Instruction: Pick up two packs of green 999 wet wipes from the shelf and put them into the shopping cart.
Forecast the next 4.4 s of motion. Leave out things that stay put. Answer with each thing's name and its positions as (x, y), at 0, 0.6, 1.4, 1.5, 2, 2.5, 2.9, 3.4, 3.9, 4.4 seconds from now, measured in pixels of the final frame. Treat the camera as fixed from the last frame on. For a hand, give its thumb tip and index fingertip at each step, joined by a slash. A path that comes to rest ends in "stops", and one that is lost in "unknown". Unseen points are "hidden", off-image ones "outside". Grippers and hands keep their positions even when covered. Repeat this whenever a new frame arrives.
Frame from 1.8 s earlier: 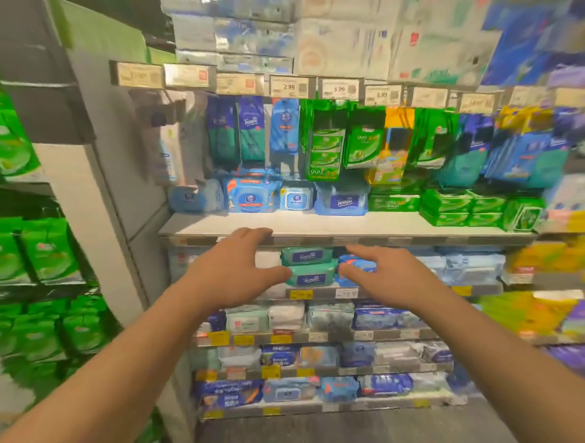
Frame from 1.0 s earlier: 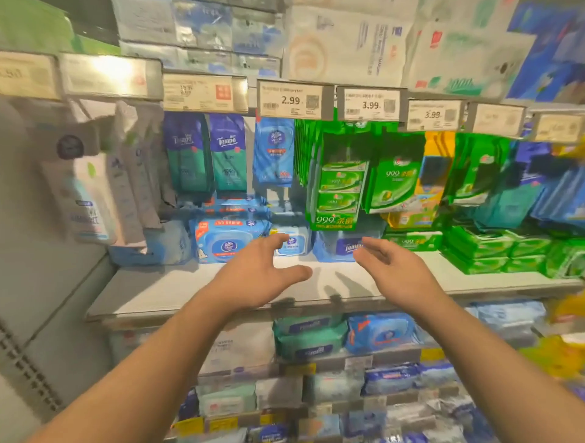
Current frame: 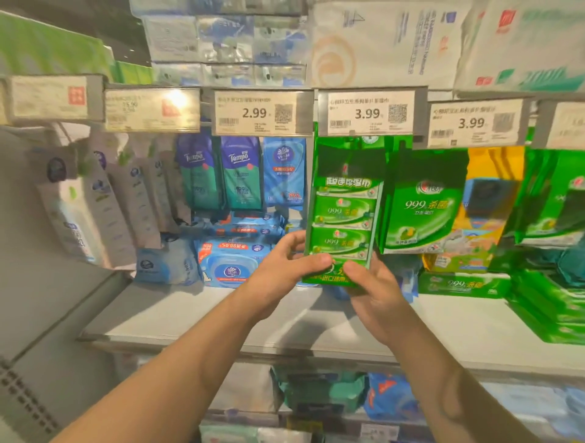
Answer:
green 999 mini wet wipe multipacks: (344, 210) (353, 226) (205, 271) (115, 308) hidden hidden hidden outside outside outside
left hand: (334, 262)/(321, 241) (343, 286)/(327, 245) (213, 371)/(193, 297) (122, 413)/(116, 324) unknown
right hand: (340, 259)/(334, 239) (346, 281)/(344, 250) (224, 354)/(223, 313) (144, 393)/(156, 341) unknown

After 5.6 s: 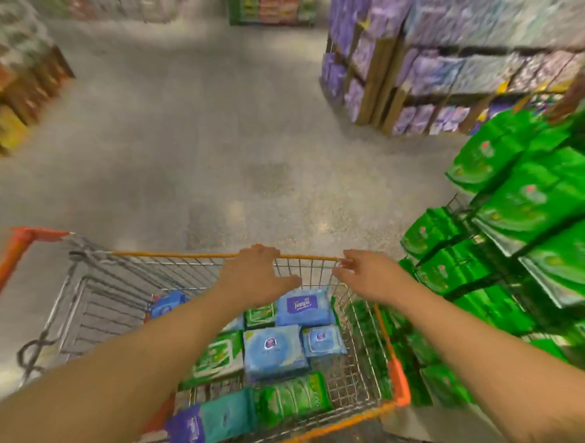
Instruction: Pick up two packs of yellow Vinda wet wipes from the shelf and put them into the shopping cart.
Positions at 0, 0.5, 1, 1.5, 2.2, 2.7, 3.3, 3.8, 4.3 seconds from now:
left hand: (301, 279)/(278, 251) (360, 279)/(344, 221) unknown
right hand: (329, 268)/(343, 254) (416, 271)/(426, 251) unknown

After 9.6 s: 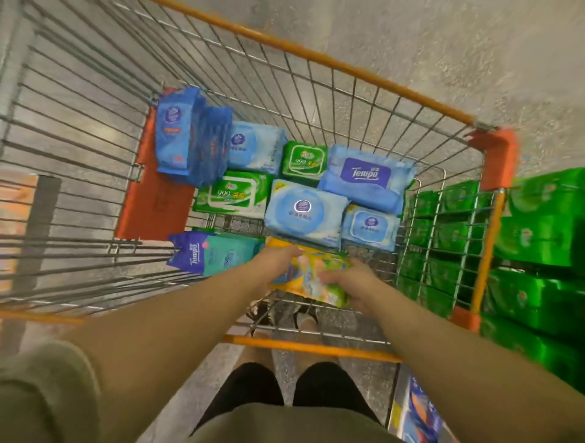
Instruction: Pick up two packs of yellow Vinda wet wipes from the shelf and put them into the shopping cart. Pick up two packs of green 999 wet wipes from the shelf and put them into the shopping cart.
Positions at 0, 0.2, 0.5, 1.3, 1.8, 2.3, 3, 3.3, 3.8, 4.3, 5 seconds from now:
left hand: (300, 254)/(294, 264) (302, 256)/(296, 263) (311, 230)/(293, 238) outside unknown
right hand: (315, 285)/(326, 270) (321, 266)/(339, 264) (354, 243)/(362, 242) outside unknown

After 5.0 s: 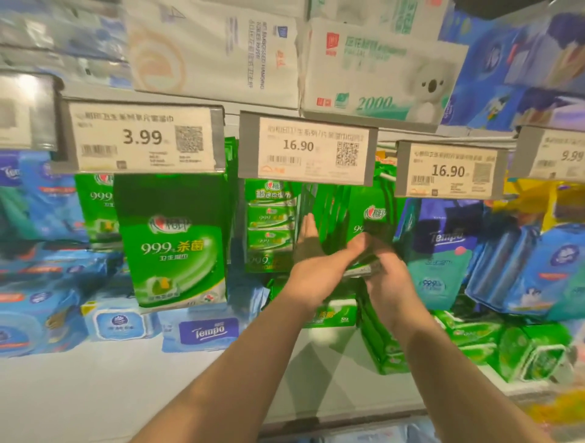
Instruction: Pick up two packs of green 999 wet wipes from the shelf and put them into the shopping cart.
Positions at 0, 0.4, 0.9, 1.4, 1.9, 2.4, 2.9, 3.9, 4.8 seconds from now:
green 999 wet wipe pouches: (361, 222) (363, 224) (441, 262) outside hidden hidden hidden hidden hidden
left hand: (372, 235)/(314, 208) (385, 244)/(320, 205) (466, 310)/(386, 227) outside/(363, 353) unknown

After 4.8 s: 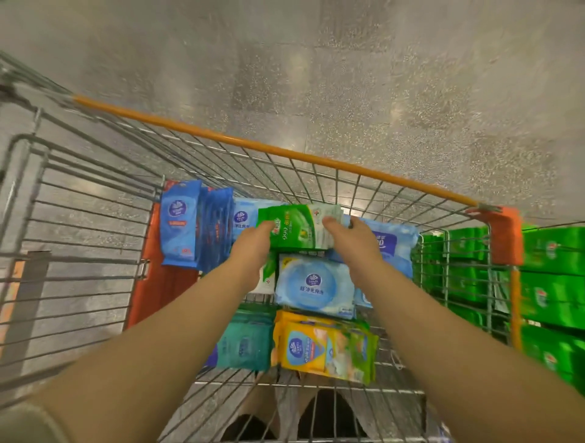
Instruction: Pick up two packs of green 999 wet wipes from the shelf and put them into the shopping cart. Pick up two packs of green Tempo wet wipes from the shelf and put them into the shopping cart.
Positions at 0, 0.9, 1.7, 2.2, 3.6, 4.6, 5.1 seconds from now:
green 999 wet wipe pouches: (298, 227) (312, 283) hidden hidden hidden hidden hidden
left hand: (272, 222)/(263, 229) (338, 304)/(289, 225) unknown
right hand: (322, 210)/(344, 216) (405, 296)/(422, 268) unknown

